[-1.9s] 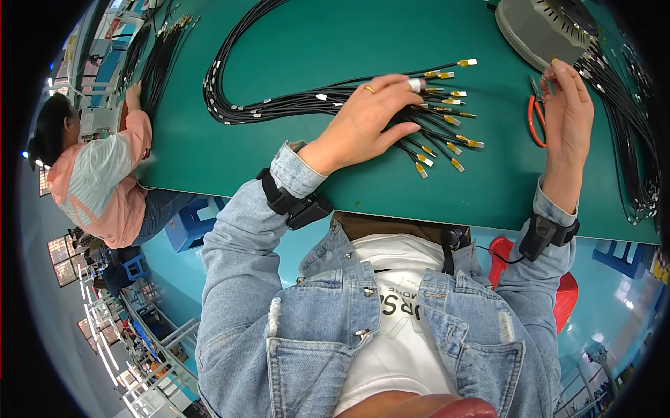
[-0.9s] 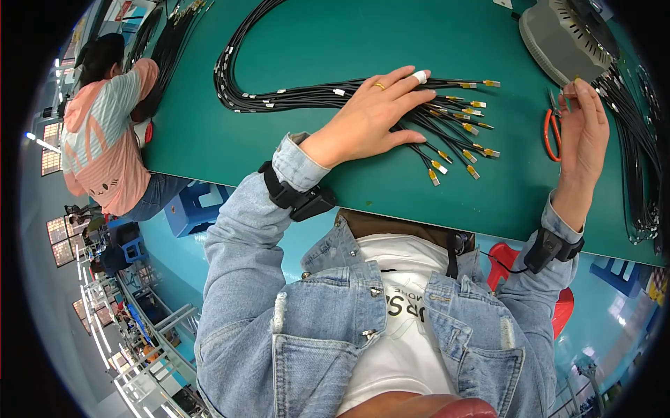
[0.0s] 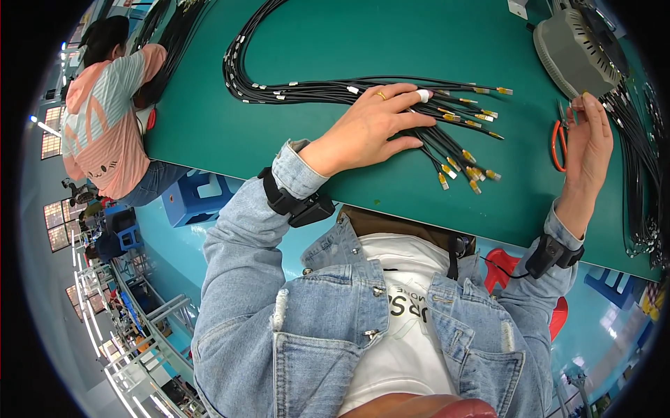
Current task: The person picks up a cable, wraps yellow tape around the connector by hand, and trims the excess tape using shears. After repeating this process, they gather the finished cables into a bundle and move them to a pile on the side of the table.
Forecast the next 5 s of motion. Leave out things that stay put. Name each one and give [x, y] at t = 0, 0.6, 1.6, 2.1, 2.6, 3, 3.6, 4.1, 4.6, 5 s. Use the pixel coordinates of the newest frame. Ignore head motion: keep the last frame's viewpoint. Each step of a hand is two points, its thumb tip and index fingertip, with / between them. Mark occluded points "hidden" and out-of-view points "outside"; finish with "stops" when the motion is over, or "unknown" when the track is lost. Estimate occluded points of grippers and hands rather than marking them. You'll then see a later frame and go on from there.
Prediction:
black cable bundle with yellow-taped connectors: [272, 94] [270, 90] [246, 80] [244, 65] [237, 42] [229, 31] [236, 31] [270, 14] stops
black cable bundle with bare metal connectors: hidden hidden hidden hidden hidden hidden [656, 184] [656, 184] [656, 184] [660, 198]
piece of yellow tape: [584, 94] [574, 76] hidden hidden outside [604, 50] [655, 174] [655, 212] hidden hidden
left hand: [414, 143]/[430, 121] [278, 40]/[256, 32] [309, 115]/[323, 99] [287, 98]/[279, 80] [277, 47]/[265, 43] [268, 22]/[252, 26] [267, 18]/[250, 12] [371, 4]/outside [464, 59]/[471, 54] [538, 126]/[544, 122]
right hand: [589, 102]/[582, 93] [579, 86]/[574, 74] outside outside outside [592, 96]/[603, 50] [637, 189]/[654, 174] [640, 226]/[656, 212] [641, 223]/[657, 200] unknown

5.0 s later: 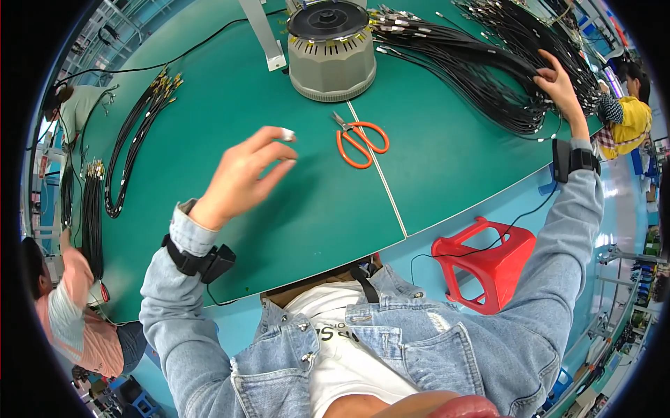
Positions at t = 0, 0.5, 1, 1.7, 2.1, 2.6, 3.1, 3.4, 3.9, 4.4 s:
black cable bundle with bare metal connectors: [529, 71] [533, 82] [537, 77] [539, 76] [564, 55] [564, 77] [555, 99] [552, 102] [556, 104] [527, 109]
left hand: [288, 165]/[288, 158] [437, 186]/[446, 170] [421, 195]/[427, 180] [418, 190]/[423, 177] [470, 155]/[474, 137] [580, 123]/[555, 75] [569, 103]/[565, 108] [572, 103]/[566, 105] [568, 126]/[564, 119] [564, 109]/[556, 113]
right hand: [537, 85]/[537, 55] [525, 102]/[534, 71] [538, 84]/[545, 64] [542, 83]/[550, 64] [558, 59]/[564, 36] [548, 41]/[565, 22] [582, 112]/[570, 113] [581, 115]/[561, 108] [595, 121]/[576, 100] [520, 109]/[533, 103]

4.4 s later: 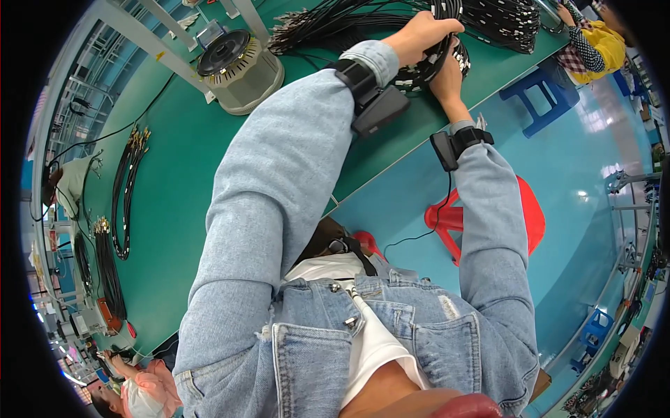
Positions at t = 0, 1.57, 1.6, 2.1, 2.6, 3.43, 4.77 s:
black cable bundle with bare metal connectors: [442, 47] [412, 147] [413, 149] [396, 165] [395, 168] [369, 156] [335, 126]
left hand: [462, 28]/[457, 36] [391, 179]/[376, 169] [391, 179]/[376, 170] [325, 101]/[297, 73] [353, 95]/[321, 60] [326, 71]/[324, 74] [139, 58]/[136, 51]
right hand: [440, 51]/[452, 41] [394, 85]/[430, 43] [393, 85]/[425, 41] [408, 68]/[423, 19] [405, 80]/[422, 43] [370, 71]/[379, 41] [383, 26]/[391, 6]

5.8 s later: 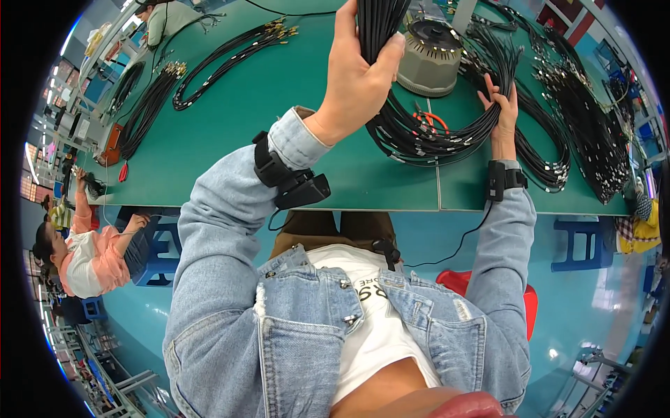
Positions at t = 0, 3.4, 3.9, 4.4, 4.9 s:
black cable bundle with bare metal connectors: [429, 146] [219, 162] [212, 166] [220, 158] [202, 162]
piece of yellow tape: hidden hidden hidden [201, 226] [185, 270]
left hand: [400, 38]/[376, 1] [165, 95]/[167, 94] [172, 103]/[174, 103] [183, 99]/[184, 98] [181, 144]/[182, 126]

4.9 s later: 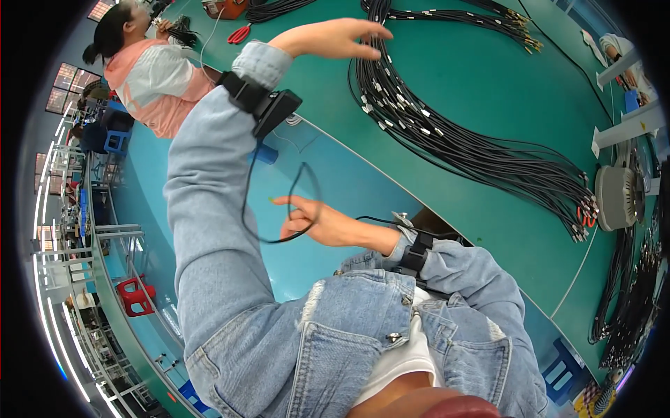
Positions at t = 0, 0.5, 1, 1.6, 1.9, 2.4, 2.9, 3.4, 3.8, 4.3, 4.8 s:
black cable bundle with bare metal connectors: [387, 96] [385, 89] [371, 79] [413, 86] [406, 92] [414, 87] [404, 93] stops
single black cable: hidden hidden hidden [506, 95] [506, 95] [506, 95] [472, 96] [526, 113] [505, 100] [516, 100] [533, 104]
piece of yellow tape: [273, 200] hidden hidden hidden hidden [620, 225] [602, 203] [616, 194] [607, 195] [598, 202] [579, 191]
orange-handled shears: [586, 215] [586, 215] [586, 215] [591, 208] [594, 216] [599, 221] stops
left hand: [377, 56]/[387, 34] [401, 158]/[435, 124] [383, 102]/[403, 85] [532, 159]/[546, 130] [521, 161]/[535, 140] [547, 176]/[561, 159] [563, 180]/[564, 173] [584, 179]/[587, 175] [571, 172]/[568, 169] [578, 181]/[577, 181] [573, 190]/[574, 191]
right hand: [301, 226]/[288, 203] [405, 243]/[397, 216] [576, 228]/[580, 212] [592, 215]/[600, 202] [592, 227]/[602, 212] [617, 234]/[618, 223] [604, 214]/[602, 203] [611, 207]/[613, 194] [602, 207]/[605, 195] [598, 210]/[598, 202] [580, 197]/[579, 195]

